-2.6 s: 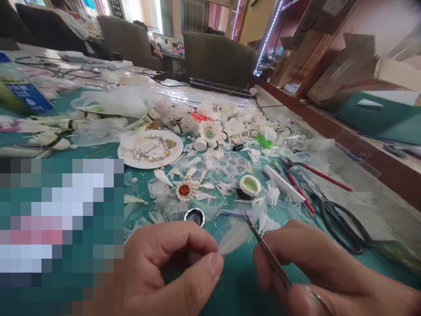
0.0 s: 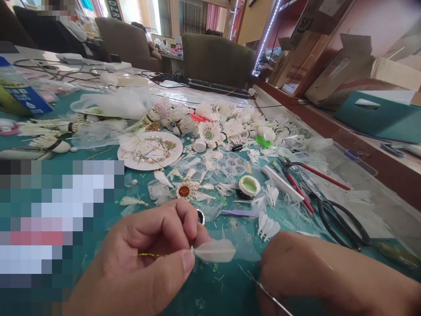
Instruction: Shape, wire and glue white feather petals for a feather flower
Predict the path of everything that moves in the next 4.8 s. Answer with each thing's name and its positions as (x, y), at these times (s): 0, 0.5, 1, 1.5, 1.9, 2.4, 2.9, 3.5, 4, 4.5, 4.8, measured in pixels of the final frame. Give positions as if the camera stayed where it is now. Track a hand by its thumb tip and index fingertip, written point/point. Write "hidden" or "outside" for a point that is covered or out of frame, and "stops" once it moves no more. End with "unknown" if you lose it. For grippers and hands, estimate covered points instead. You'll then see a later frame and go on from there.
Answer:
white feather petal on gold wire: (213, 251) (220, 257) (218, 253) stops
small metal scissors: (270, 296) (269, 288) (269, 284) (267, 281) (266, 279) stops
left hand: (203, 252)/(177, 270) (207, 252)/(188, 269) (205, 250)/(184, 267) (206, 253)/(185, 269) (206, 251)/(185, 268) (203, 255)/(184, 273) (204, 242)/(188, 254) (205, 249)/(185, 266) (204, 248)/(186, 269) (203, 254)/(183, 271) (204, 254)/(184, 272)

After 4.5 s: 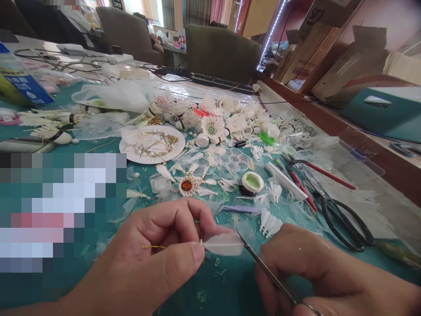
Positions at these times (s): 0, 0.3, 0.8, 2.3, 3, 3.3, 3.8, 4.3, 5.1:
white feather petal on gold wire: (222, 245) (222, 245) (222, 246) (223, 247) (222, 246) (222, 245) (224, 245) (225, 235) (226, 237)
left hand: (207, 247)/(185, 264) (208, 248)/(187, 265) (209, 249)/(187, 264) (206, 253)/(187, 267) (208, 249)/(186, 265) (209, 247)/(189, 260) (209, 243)/(189, 258) (212, 221)/(196, 235) (212, 226)/(194, 244)

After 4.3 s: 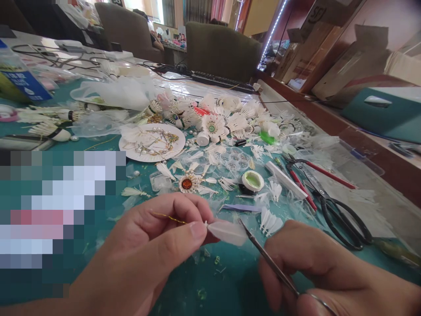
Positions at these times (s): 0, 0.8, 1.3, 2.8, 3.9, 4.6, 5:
white feather petal on gold wire: (226, 233) (226, 235) (226, 236) (225, 230) (226, 240) stops
small metal scissors: (272, 263) (272, 265) (271, 265) (272, 265) (272, 274) (268, 273) (267, 272)
left hand: (213, 219)/(197, 232) (212, 224)/(194, 242) (210, 225)/(193, 245) (212, 217)/(196, 215) (212, 215)/(201, 225) stops

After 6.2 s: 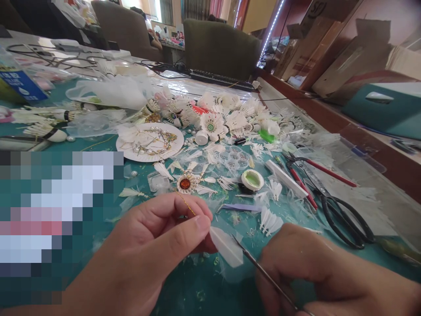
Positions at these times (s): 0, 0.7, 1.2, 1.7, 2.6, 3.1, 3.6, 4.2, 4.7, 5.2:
white feather petal on gold wire: (226, 246) (226, 248) (225, 249) (226, 250) (226, 253) (227, 255) (227, 255) (229, 257) stops
left hand: (208, 217)/(200, 231) (210, 218)/(202, 233) (211, 215)/(201, 230) (208, 199)/(203, 209) (212, 215)/(207, 231) (213, 219)/(209, 234) (210, 218)/(207, 230) (214, 220)/(210, 235) (216, 222)/(209, 242) (215, 224)/(208, 248)

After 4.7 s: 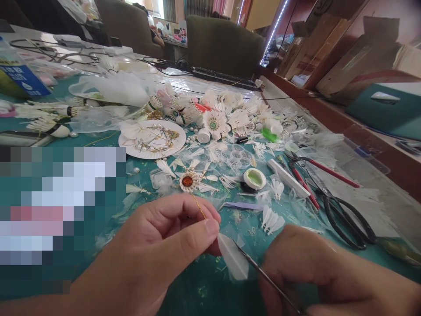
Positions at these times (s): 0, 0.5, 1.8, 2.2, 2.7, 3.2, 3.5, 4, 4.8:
white feather petal on gold wire: (232, 255) (233, 256) (236, 263) (237, 265) (237, 265) (238, 270) (238, 270) (238, 273) (240, 282)
left hand: (219, 219)/(212, 239) (218, 221)/(211, 244) (224, 226)/(218, 240) (224, 231)/(218, 247) (222, 196)/(222, 206) (228, 234)/(221, 249) (230, 232)/(224, 248) (228, 231)/(221, 246) (232, 240)/(223, 258)

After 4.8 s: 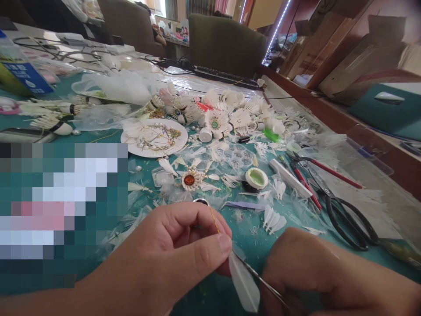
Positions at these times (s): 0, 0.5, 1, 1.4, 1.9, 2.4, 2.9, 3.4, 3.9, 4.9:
white feather petal on gold wire: (243, 281) (242, 279) (242, 281) (242, 283) (241, 283) (241, 284) (241, 284) (242, 286) (243, 288) (244, 290)
left hand: (235, 239)/(226, 256) (237, 219)/(233, 224) (232, 229)/(223, 245) (232, 230)/(226, 246) (232, 229)/(226, 247) (234, 211)/(232, 224) (233, 229)/(228, 250) (236, 232)/(230, 254) (235, 238)/(228, 259) (240, 248)/(234, 258)

